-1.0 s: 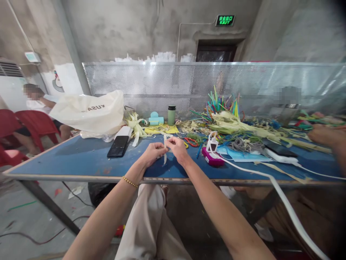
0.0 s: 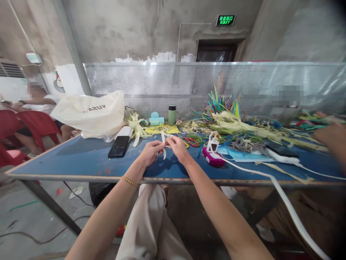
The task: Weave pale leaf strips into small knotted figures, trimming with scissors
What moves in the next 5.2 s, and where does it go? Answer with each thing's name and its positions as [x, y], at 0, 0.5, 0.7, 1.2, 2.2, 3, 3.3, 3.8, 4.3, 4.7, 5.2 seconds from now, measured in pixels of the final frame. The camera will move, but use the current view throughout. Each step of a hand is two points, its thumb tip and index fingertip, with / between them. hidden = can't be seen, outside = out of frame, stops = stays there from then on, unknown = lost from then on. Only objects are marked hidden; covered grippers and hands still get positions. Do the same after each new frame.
left hand: [167, 145]/[165, 148] [165, 143]/[163, 146] [165, 144]/[162, 147] [165, 145]/[162, 148] [161, 141]/[158, 138] [164, 143]/[163, 142] [163, 143]/[161, 142] stops
right hand: [166, 139]/[166, 143] [164, 143]/[166, 148] [165, 143]/[167, 147] [165, 142]/[166, 146] [161, 144]/[161, 146] [163, 144]/[163, 148] [162, 145]/[162, 149] [162, 145]/[163, 148] [162, 146]/[163, 150] [160, 147]/[163, 151] [171, 137]/[170, 141]

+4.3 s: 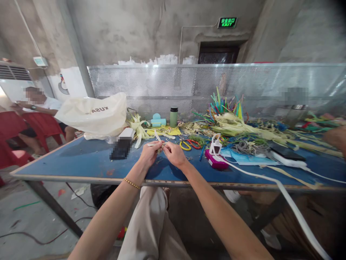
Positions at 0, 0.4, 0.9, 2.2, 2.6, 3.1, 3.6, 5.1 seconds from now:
pale woven leaf strip figure: [161, 144] [160, 146] [162, 144] [164, 147] [166, 147] [165, 148] [168, 149] [164, 147]
left hand: [164, 143]/[163, 142] [162, 144]/[162, 143] [163, 143]/[164, 142] [168, 148]/[165, 149] [169, 151]/[167, 149] [167, 150]/[165, 153] [171, 151]/[170, 154] [164, 141]/[164, 148]
right hand: [164, 148]/[164, 152] [162, 148]/[165, 153] [173, 138]/[172, 143] [167, 144]/[167, 147] [168, 145]/[170, 148] [165, 146]/[167, 149] [167, 144]/[168, 146] [167, 143]/[169, 147]

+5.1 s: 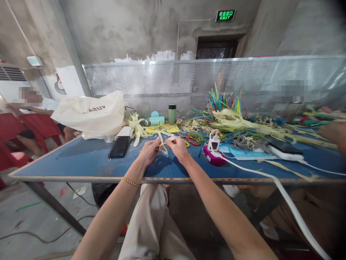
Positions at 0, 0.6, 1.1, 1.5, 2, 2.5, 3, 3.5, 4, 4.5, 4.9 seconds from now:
pale woven leaf strip figure: [163, 144] [162, 145] [162, 144] [164, 144] [165, 144] [165, 145] [159, 141] [160, 136] [168, 131] [169, 136] [170, 137]
left hand: [163, 138]/[163, 145] [167, 145]/[163, 149] [166, 144]/[164, 148] [167, 147]/[164, 147] [168, 147]/[164, 148] [167, 149]/[164, 150] [159, 139]/[160, 138] [161, 137]/[157, 137] [170, 133]/[168, 129] [172, 140]/[171, 139] [170, 136]/[170, 139]
right hand: [166, 141]/[168, 145] [165, 141]/[166, 145] [166, 141]/[167, 145] [165, 141]/[165, 143] [165, 143]/[166, 145] [166, 144]/[166, 146] [174, 133]/[173, 137] [161, 140]/[162, 143] [171, 134]/[174, 140] [173, 136]/[172, 139] [173, 137]/[171, 140]

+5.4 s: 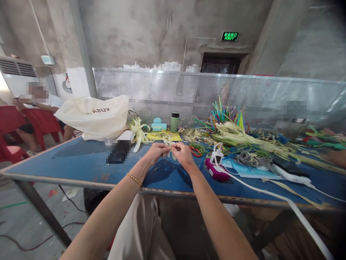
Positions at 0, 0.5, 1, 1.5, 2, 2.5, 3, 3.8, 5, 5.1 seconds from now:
right hand: [171, 148]/[170, 149] [170, 148]/[170, 145] [171, 149]/[171, 150] [172, 146]/[172, 148] [180, 140]/[180, 142] [177, 142]/[178, 147] [172, 146]/[171, 148] [174, 145]/[172, 146] [172, 148]/[169, 150] [173, 148]/[169, 150]

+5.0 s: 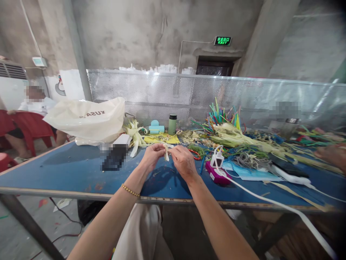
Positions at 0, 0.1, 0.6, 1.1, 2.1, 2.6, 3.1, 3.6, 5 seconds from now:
right hand: [171, 152]/[168, 154] [172, 152]/[168, 154] [172, 152]/[167, 152] [162, 155]/[161, 158] [170, 149]/[171, 154] [170, 153]/[170, 155] [169, 151]/[166, 151] [171, 151]/[171, 154] [172, 151]/[169, 150]

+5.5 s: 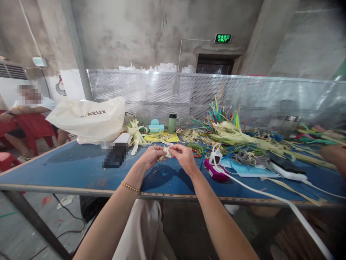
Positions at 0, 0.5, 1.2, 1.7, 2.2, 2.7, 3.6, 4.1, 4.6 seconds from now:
left hand: [169, 154]/[168, 153] [169, 155]/[166, 153] [169, 157]/[168, 157] [170, 159]/[167, 160] [171, 160]/[166, 160] [173, 154]/[170, 159] [169, 151]/[169, 154] [169, 151]/[169, 155] [169, 146]/[169, 152]

